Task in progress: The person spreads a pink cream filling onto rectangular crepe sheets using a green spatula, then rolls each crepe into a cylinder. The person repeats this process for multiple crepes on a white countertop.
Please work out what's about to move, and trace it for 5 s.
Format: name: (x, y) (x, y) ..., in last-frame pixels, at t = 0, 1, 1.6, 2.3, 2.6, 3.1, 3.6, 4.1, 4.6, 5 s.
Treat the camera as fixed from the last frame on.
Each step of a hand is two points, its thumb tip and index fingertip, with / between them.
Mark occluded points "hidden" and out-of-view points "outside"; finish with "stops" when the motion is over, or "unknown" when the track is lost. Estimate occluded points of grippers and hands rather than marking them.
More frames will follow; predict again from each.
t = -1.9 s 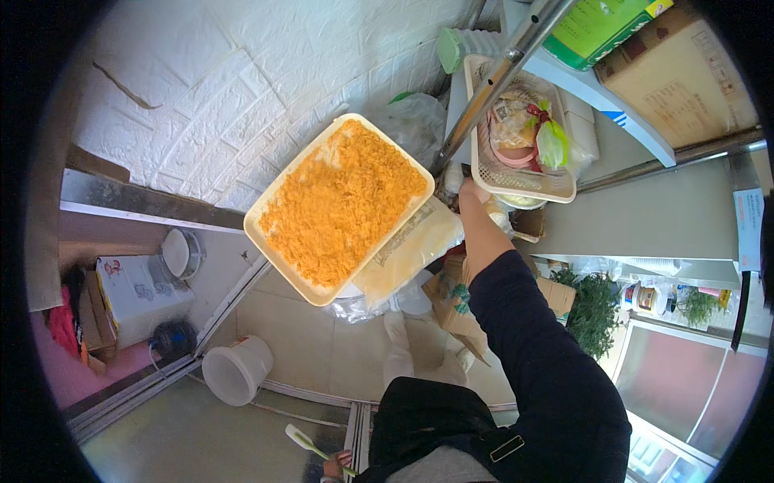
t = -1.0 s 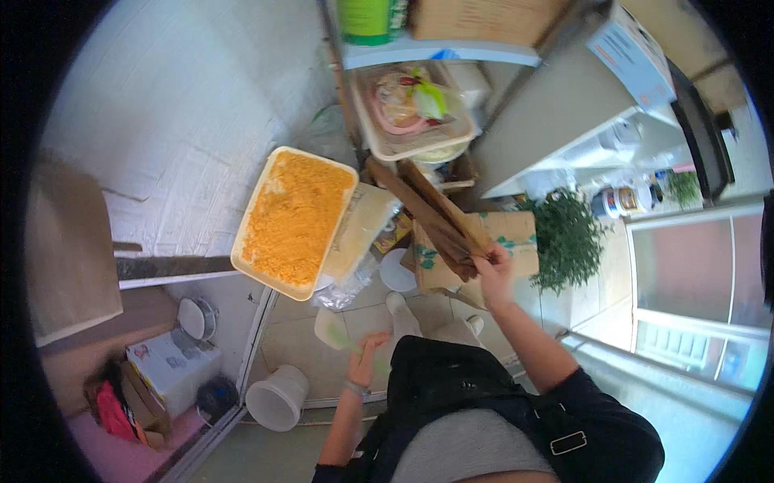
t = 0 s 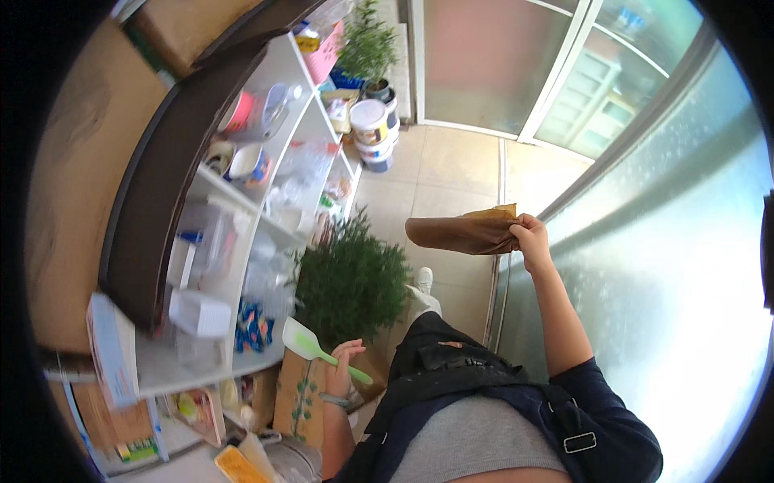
green silicone spatula: (324, 356) (442, 87) (627, 92) (703, 187) (731, 255) (739, 331) (708, 381) (694, 390) stops
folded brown baking mats: (464, 232) (550, 141) (641, 182) (723, 376) (697, 419) (685, 399) stops
left hand: (344, 348)/(361, 349) (455, 97)/(460, 104) (622, 100)/(621, 108) (697, 193)/(693, 197) (726, 259)/(723, 264) (738, 334)/(730, 341) (719, 362)/(719, 368) (710, 369)/(706, 375) (714, 369)/(710, 376) (720, 365)/(714, 377)
right hand: (510, 228)/(513, 230) (567, 146)/(566, 148) (642, 193)/(644, 192) (741, 353)/(743, 352) (701, 374)/(704, 380) (731, 321)/(728, 328) (708, 365)/(705, 365) (693, 375)/(693, 382) (693, 376)/(688, 380) (707, 373)/(697, 389)

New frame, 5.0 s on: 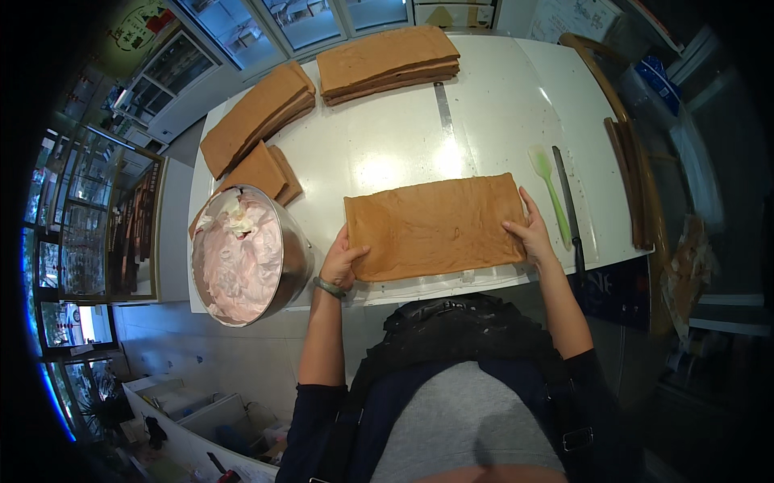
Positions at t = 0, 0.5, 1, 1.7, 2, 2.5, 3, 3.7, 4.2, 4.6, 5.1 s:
green silicone spatula: (551, 193) (551, 193) (557, 187) (245, 234) (248, 230) (245, 253) (269, 258) (226, 225) (257, 274) (337, 206) (425, 215)
left hand: (369, 247)/(362, 216) (412, 258)/(400, 224) (361, 299)/(346, 274) (315, 307)/(269, 311) (316, 307)/(268, 312) (314, 304)/(264, 312) (313, 302)/(261, 312) (312, 303)/(263, 311) (317, 304)/(264, 311) (306, 310)/(265, 308) (298, 314)/(265, 309)
right hand: (504, 224)/(521, 190) (475, 244)/(479, 207) (559, 210)/(567, 199) (263, 201)/(261, 198) (267, 201)/(255, 194) (261, 227)/(241, 225) (302, 239)/(270, 242) (229, 200)/(237, 189) (265, 258)/(274, 249) (372, 209)/(363, 209) (461, 230)/(456, 220)

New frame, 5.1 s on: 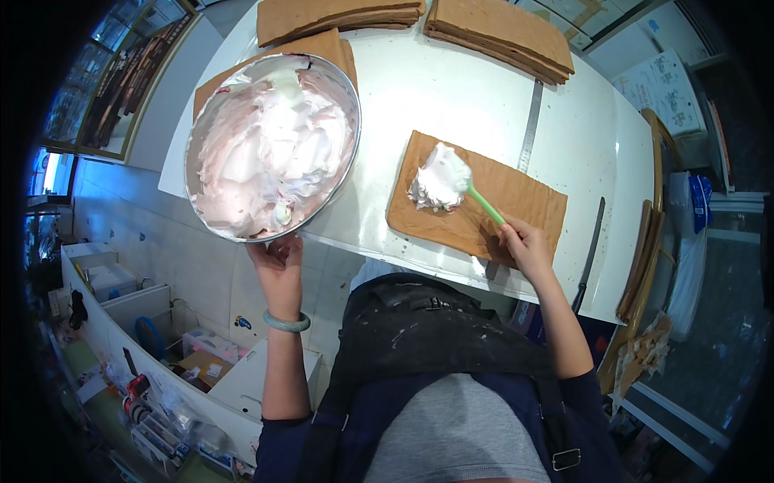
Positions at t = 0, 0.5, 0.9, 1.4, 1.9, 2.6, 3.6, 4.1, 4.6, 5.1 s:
green silicone spatula: (473, 193) (307, 138) (317, 196) (506, 189) (491, 142) (327, 191) (543, 185) (341, 155) (496, 181) (544, 244)
left hand: (296, 240)/(256, 219) (313, 240)/(260, 216) (312, 240)/(255, 219) (297, 242)/(253, 221) (300, 242)/(255, 220) (324, 233)/(267, 211) (303, 238)/(252, 222) (324, 233)/(264, 218) (324, 248)/(273, 231) (371, 246)/(362, 217)
right hand: (502, 226)/(499, 214) (374, 123)/(352, 110) (378, 180)/(356, 173) (533, 227)/(531, 203) (537, 180)/(526, 150) (382, 161)/(375, 162) (569, 220)/(563, 198) (385, 108)/(392, 107) (523, 201)/(502, 179) (554, 277)/(559, 262)

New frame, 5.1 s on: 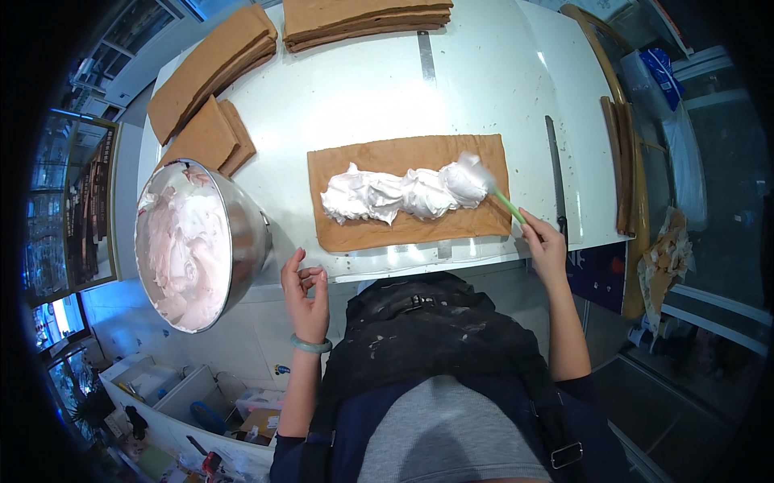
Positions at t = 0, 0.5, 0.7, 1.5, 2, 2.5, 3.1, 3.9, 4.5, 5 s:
green silicone spatula: (498, 194) (385, 231) (451, 233) (507, 216) (472, 212) (516, 211) (389, 194) (303, 263) (387, 164) (383, 212)
left hand: (321, 274)/(301, 252) (313, 274)/(295, 250) (317, 269)/(299, 244) (311, 266)/(297, 241) (321, 259)/(309, 231) (323, 261)/(311, 235) (313, 270)/(306, 251) (324, 261)/(314, 243) (311, 242)/(307, 227) (309, 245)/(306, 231)
right hand: (524, 225)/(523, 206) (423, 258)/(416, 235) (488, 264)/(485, 244) (526, 262)/(526, 239) (489, 261)/(495, 232) (536, 247)/(528, 236) (433, 252)/(417, 209) (375, 260)/(296, 236) (446, 184)/(426, 164) (448, 241)/(411, 219)

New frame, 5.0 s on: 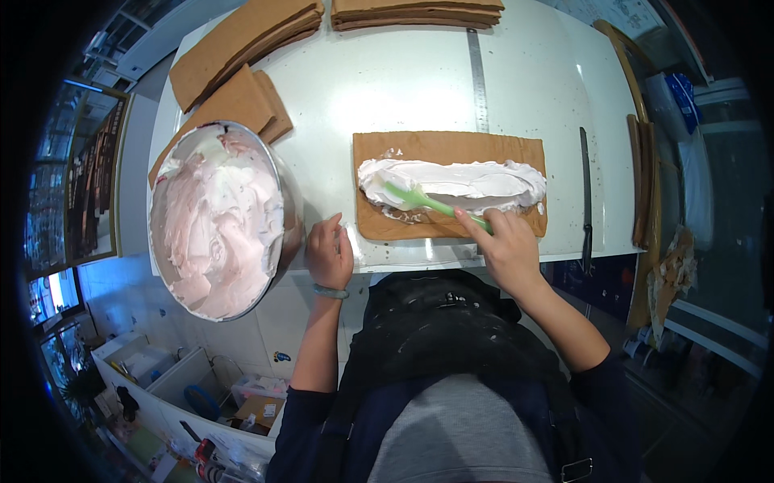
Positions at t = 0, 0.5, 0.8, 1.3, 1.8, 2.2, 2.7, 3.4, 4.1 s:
green silicone spatula: (429, 203) (453, 211) (546, 225) (566, 199) (549, 184) (401, 137) (342, 242) (404, 216) (465, 238)
right hand: (490, 238)/(459, 213) (488, 263)/(475, 234) (556, 282)/(559, 251) (588, 244)/(585, 221) (570, 217)/(564, 192) (468, 201)/(455, 170) (450, 275)/(407, 238) (447, 256)/(430, 224) (498, 271)/(491, 251)

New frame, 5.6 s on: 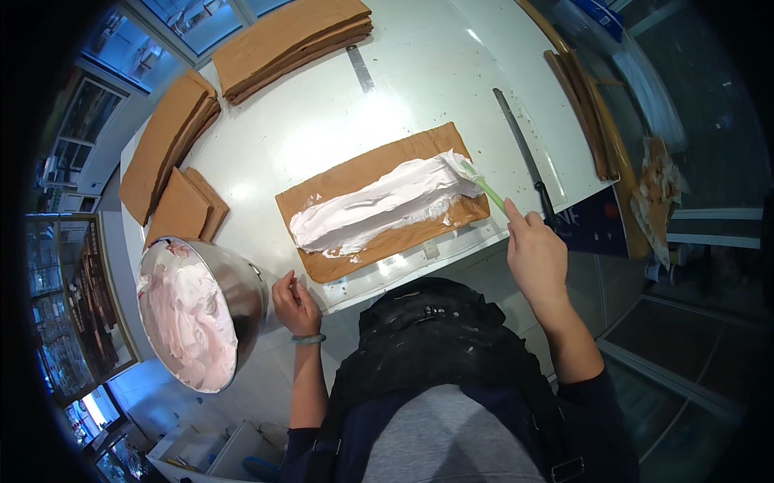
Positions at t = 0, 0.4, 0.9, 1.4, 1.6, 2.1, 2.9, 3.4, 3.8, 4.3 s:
green silicone spatula: (486, 187) (465, 167) (282, 232) (284, 318) (273, 332) (501, 229) (496, 190) (455, 180) (413, 191) (477, 190)
left hand: (297, 285)/(292, 272) (302, 284)/(297, 270) (312, 283)/(301, 269) (324, 281)/(308, 269) (306, 284)/(298, 271) (299, 285)/(294, 271) (301, 286)/(295, 272) (304, 287)/(298, 273) (309, 286)/(301, 271) (311, 286)/(304, 270)
right hand: (511, 236)/(506, 204) (505, 185)/(495, 169) (348, 257)/(312, 226) (359, 325)/(303, 307) (341, 322)/(323, 324) (511, 280)/(517, 251) (519, 242)/(519, 213) (495, 219)/(489, 196) (454, 227)/(450, 199) (494, 240)/(497, 209)

